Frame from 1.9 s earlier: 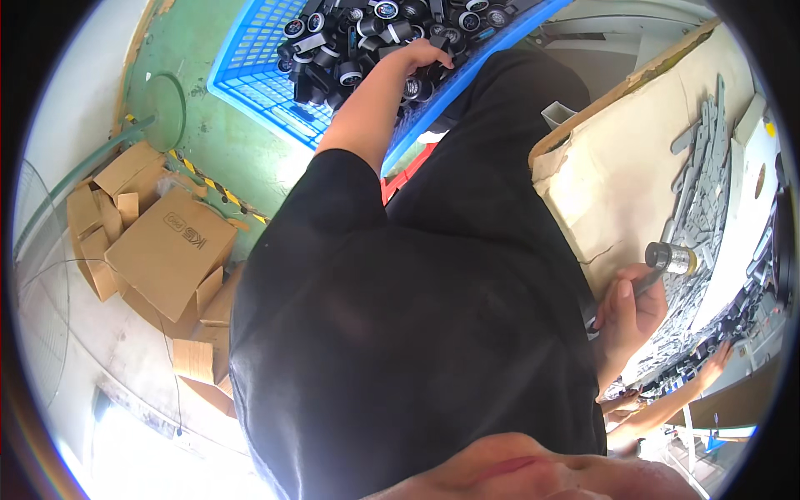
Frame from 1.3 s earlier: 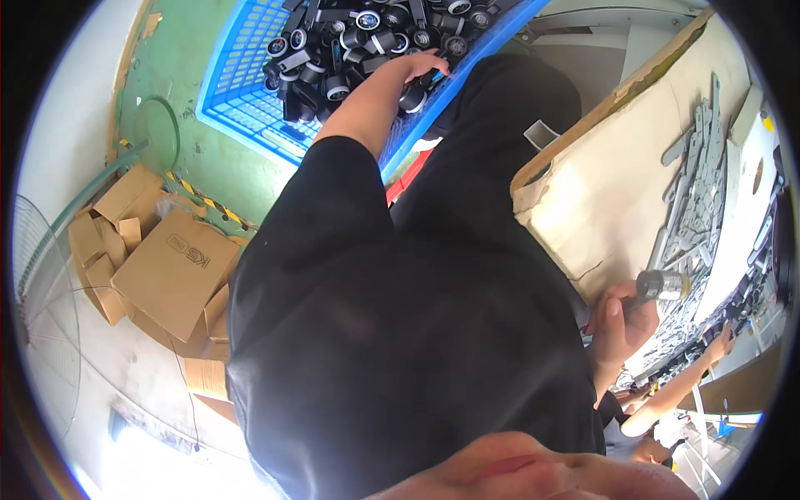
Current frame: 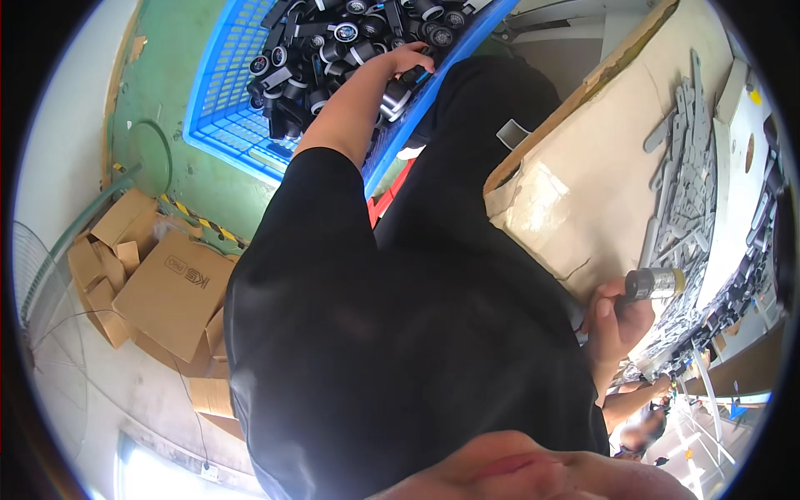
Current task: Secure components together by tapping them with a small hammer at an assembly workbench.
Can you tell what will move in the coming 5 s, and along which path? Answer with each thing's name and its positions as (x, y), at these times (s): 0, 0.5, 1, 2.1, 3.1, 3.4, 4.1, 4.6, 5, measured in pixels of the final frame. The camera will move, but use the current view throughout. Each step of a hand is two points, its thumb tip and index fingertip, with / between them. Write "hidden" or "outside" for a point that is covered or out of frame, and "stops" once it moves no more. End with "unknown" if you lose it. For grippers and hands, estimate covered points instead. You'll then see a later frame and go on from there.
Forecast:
small hammer with black and yellow head: (625, 300) (627, 303) (625, 280) (657, 333) (668, 323) (672, 320) (658, 327) (650, 330) (648, 335)
bunch of black handheld fans: (410, 77) (415, 75) (390, 54) (752, 181) (761, 259) stops
black handheld fan: hidden hidden hidden hidden hidden (650, 392) (668, 334) (646, 350) (631, 322)
left hand: (432, 69)/(432, 48) (437, 65)/(438, 45) (407, 65)/(403, 34) (730, 162)/(749, 191) (668, 376)/(705, 377) (706, 362)/(706, 352) (674, 323)/(684, 313) (658, 321)/(670, 318) (633, 316)/(638, 309)
right hand: (603, 302)/(604, 287) (602, 309)/(606, 292) (591, 291)/(595, 279) (657, 330)/(654, 327) (660, 331)/(665, 312) (649, 341)/(666, 288) (639, 323)/(665, 307) (663, 326)/(665, 324) (660, 328)/(664, 324)

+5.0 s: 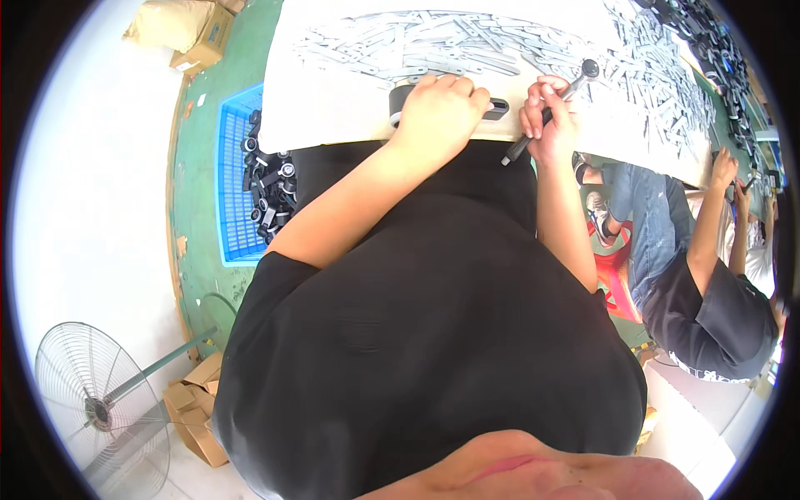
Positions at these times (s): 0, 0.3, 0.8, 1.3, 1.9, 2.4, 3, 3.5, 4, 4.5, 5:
small hammer with black and yellow head: (556, 105) (553, 101) (550, 95) (551, 96) (549, 99) (552, 112) (542, 105) (528, 108) (522, 109) (564, 124) (532, 129)
black handheld fan: (448, 106) (456, 105) (456, 105) (456, 105) (456, 105) (456, 105) (454, 109) (466, 110) (454, 109) stops
gray plastic cover strip: hidden hidden hidden hidden hidden (476, 72) (480, 105) (483, 106) (498, 106) (499, 110) hidden
left hand: (485, 109)/(476, 100) (456, 81)/(456, 71) (455, 27)/(449, 27) (477, 42)/(473, 37) (483, 34)/(482, 29) (463, 77)/(463, 77) (463, 112)/(456, 94) (460, 110)/(452, 103) (485, 115)/(487, 101) (481, 117)/(483, 109) (479, 119)/(483, 110)
right hand: (550, 87)/(541, 78) (550, 87)/(538, 78) (538, 87)/(526, 78) (539, 86)/(528, 77) (536, 87)/(525, 79) (543, 93)/(526, 98) (514, 102)/(512, 110) (503, 107)/(506, 103) (504, 105)/(506, 101) (557, 136)/(558, 105) (541, 149)/(531, 118)

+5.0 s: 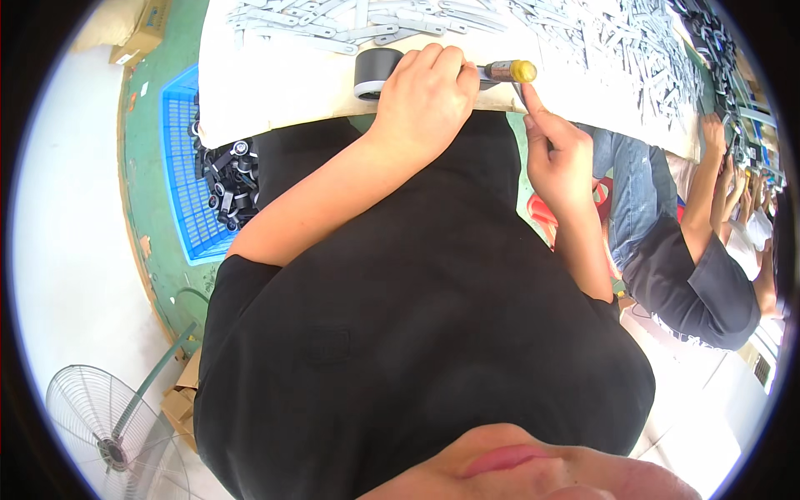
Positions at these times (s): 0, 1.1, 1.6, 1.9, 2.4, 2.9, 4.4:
small hammer with black and yellow head: (522, 97) (521, 103) (518, 83) (565, 80) (515, 70) (532, 74) (432, 89)
black handheld fan: (428, 75) (459, 65) (451, 64) (452, 63) (450, 66) (456, 67) (467, 62)
left hand: (459, 85)/(464, 75) (438, 78)/(426, 30) (436, 79)/(420, 31) (436, 82)/(434, 59) (435, 77)/(437, 65) (435, 78)/(436, 65) (444, 86)/(399, 20)
right hand: (532, 120)/(522, 85) (521, 117)/(518, 81) (513, 101)/(505, 59) (548, 98)/(562, 56) (527, 92)/(515, 56) (531, 101)/(531, 65) (450, 107)/(425, 78)

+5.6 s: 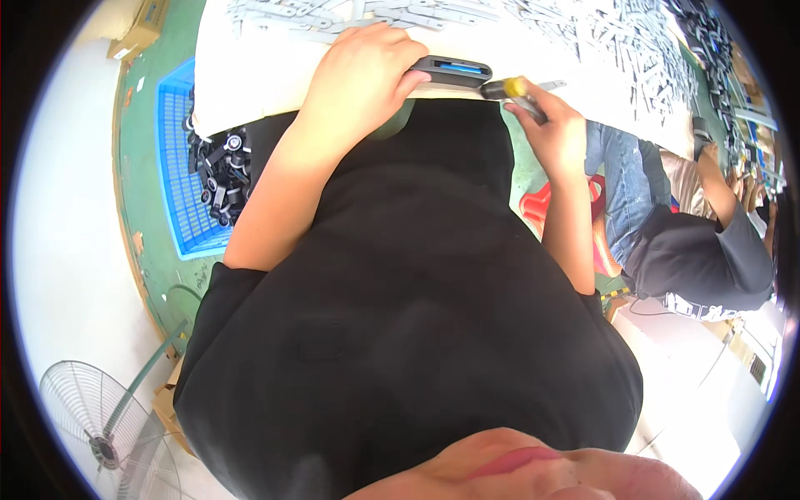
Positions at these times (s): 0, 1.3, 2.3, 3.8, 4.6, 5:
small hammer with black and yellow head: (528, 106) (502, 57) (544, 85) (516, 97) (514, 71) (583, 75)
black handheld fan: (425, 70) (429, 71) (423, 65) (474, 69) (484, 57) (489, 56)
gray plastic cover strip: (545, 86) (456, 60) (478, 61) (443, 64) (462, 59) (482, 55)
left hand: (420, 74)/(416, 55) (428, 73)/(420, 62) (444, 75)/(443, 65) (450, 75)/(448, 31) (461, 69)/(455, 29) (456, 69)/(466, 55)
right hand: (505, 104)/(522, 76) (477, 58)/(482, 52) (545, 102)/(548, 74) (517, 115)/(513, 81) (532, 96)/(519, 58) (573, 96)/(575, 65)

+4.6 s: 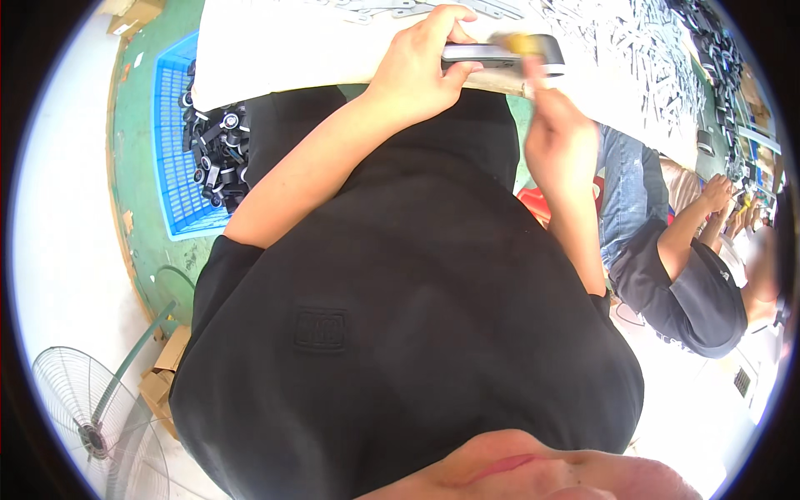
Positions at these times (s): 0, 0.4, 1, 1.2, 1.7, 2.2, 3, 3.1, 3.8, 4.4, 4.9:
small hammer with black and yellow head: (530, 72) (600, 85) (597, 79) (603, 73) (545, 70) (574, 86) (592, 100) (594, 94) (567, 59) stops
black handheld fan: (500, 55) (504, 54) (503, 56) (501, 53) (500, 55) (499, 58) (501, 54) (502, 55) (516, 16) outside outside
gray plastic cover strip: (475, 52) (496, 52) (494, 52) (492, 49) (487, 51) (480, 56) (483, 53) (488, 53) (491, 30) hidden hidden
left hand: (475, 64)/(473, 22) (469, 64)/(482, 51) (468, 63)/(482, 52) (468, 63)/(482, 50) (469, 66)/(477, 48) (475, 70)/(467, 29) (475, 70)/(468, 37) (476, 74)/(474, 49) (446, 10)/(491, 24) unknown
right hand: (545, 100)/(537, 60) (586, 104)/(593, 74) (578, 101)/(587, 68) (590, 93)/(599, 58) (548, 91)/(546, 57) (560, 103)/(569, 67) (567, 108)/(589, 81) (571, 104)/(595, 78) (552, 58)/(542, 44) (543, 63)/(537, 57) (542, 68)/(537, 64)

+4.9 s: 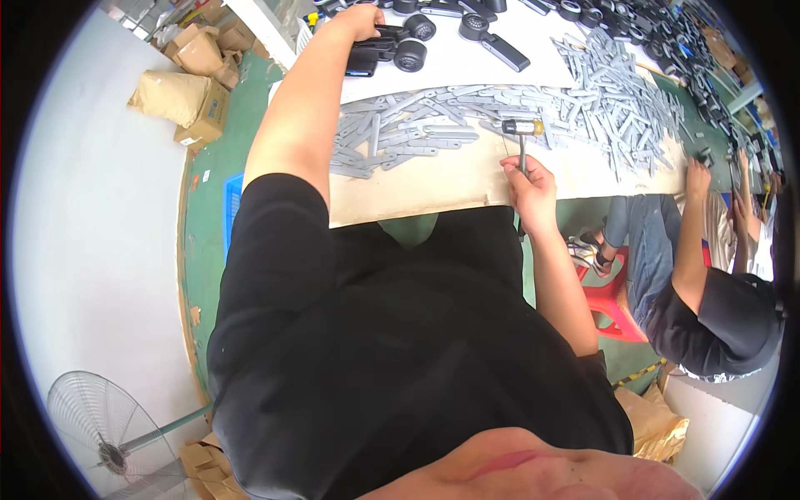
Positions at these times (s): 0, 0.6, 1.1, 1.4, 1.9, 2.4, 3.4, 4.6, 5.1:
small hammer with black and yellow head: (522, 154) (546, 77) (514, 52) (505, 30) (493, 15) outside (374, 23) outside hidden
black handheld fan: (494, 43) (494, 43) (474, 33) (468, 17) (469, 6) outside hidden hidden hidden
black handheld fan: (400, 29) (351, 106) (441, 173) (452, 179) (451, 187) (452, 191) (466, 192) (458, 189) (454, 176)
left hand: (376, 38)/(379, 29) (335, 66)/(353, 68) (445, 132)/(461, 143) (462, 129)/(471, 132) (469, 141)/(474, 143) (468, 145)/(473, 144) (476, 143)/(481, 143) (473, 142)/(481, 145) (456, 147)/(472, 132)
right hand: (507, 169)/(502, 167) (531, 92)/(545, 70) (511, 61)/(514, 40) (497, 37)/(502, 17) (480, 28)/outside outside (380, 23)/(348, 12) outside unknown

